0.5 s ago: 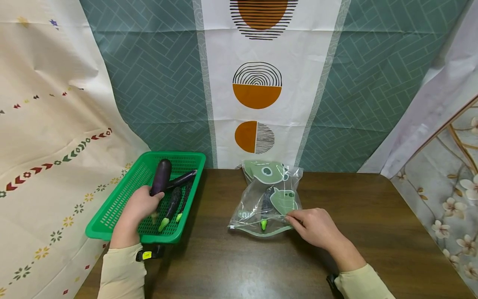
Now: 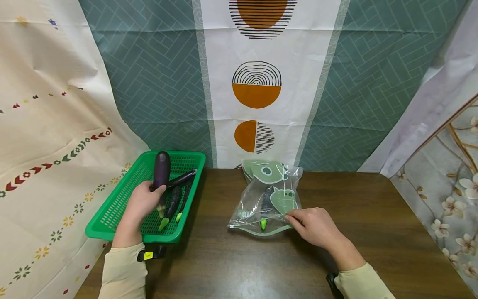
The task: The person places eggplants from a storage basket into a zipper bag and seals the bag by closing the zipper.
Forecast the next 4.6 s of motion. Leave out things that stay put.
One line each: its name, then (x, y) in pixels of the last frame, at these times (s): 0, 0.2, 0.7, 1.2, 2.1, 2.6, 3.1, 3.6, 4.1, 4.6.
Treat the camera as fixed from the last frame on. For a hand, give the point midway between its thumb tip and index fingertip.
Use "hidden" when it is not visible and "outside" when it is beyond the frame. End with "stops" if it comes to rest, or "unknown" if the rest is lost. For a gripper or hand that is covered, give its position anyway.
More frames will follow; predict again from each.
thick purple eggplant with pale stem: (161, 177) (163, 174) (167, 169) (177, 168) (203, 172) (216, 178) (228, 186) (240, 197) (249, 208) (254, 218)
left hand: (159, 187) (162, 184) (168, 177) (178, 177) (204, 181) (216, 188) (226, 196) (236, 208) (244, 218) (248, 229)

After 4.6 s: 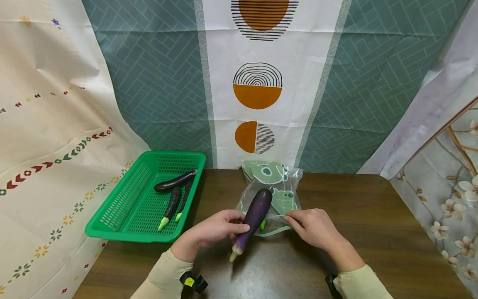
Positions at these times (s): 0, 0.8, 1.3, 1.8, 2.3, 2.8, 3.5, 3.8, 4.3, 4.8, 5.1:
thick purple eggplant with pale stem: (254, 218) (256, 232) (256, 237) (254, 238) (255, 240) (256, 239) (258, 238) (260, 236) (262, 234) stops
left hand: (247, 229) (249, 242) (249, 247) (248, 247) (249, 248) (249, 249) (250, 247) (252, 247) (252, 249) (253, 249) (254, 252)

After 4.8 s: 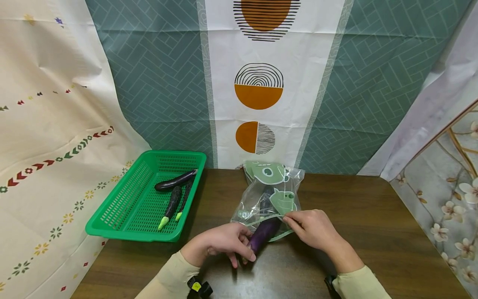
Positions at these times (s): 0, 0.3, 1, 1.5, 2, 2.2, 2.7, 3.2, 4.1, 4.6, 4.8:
thick purple eggplant with pale stem: (264, 233) (264, 232) (267, 227) (269, 224) (269, 221) (269, 220) (269, 218) (269, 214) (268, 211) stops
left hand: (254, 249) (254, 252) (255, 253) (256, 257) (257, 259) (258, 257) (259, 255) (262, 253) (264, 249) (267, 246) (268, 245)

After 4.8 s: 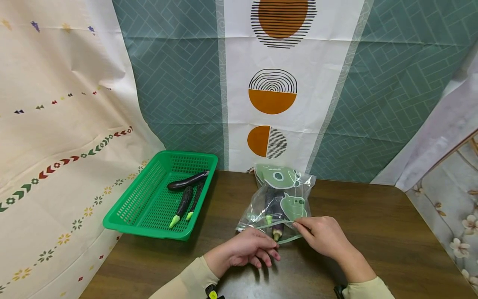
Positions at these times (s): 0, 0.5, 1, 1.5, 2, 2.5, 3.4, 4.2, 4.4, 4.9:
left hand: (277, 249) (277, 247) (275, 247) (270, 238) (258, 220) (237, 200) (210, 182) (190, 182) (188, 184) (184, 193)

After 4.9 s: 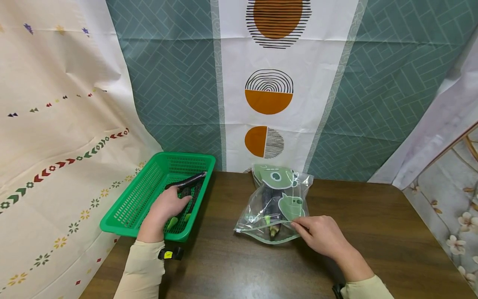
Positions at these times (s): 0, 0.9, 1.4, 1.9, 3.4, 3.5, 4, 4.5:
slender dark eggplant with green stem: (182, 207) (184, 204) (186, 204) (188, 204) (188, 200) (187, 200) (187, 196) (187, 193)
left hand: (182, 195) (186, 208) (185, 213) (183, 216) (178, 215) (179, 215) (180, 203) (182, 198)

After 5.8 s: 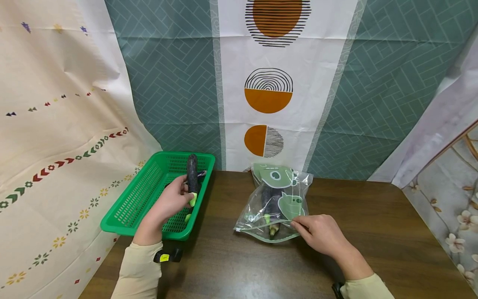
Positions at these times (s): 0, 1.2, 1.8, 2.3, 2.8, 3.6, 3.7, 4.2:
slender dark eggplant with green stem: (193, 178) (205, 173) (215, 177) (225, 182) (240, 195) (256, 213) (257, 216) (265, 231)
left hand: (189, 184) (205, 182) (214, 186) (223, 191) (237, 202) (252, 220) (253, 222) (260, 237)

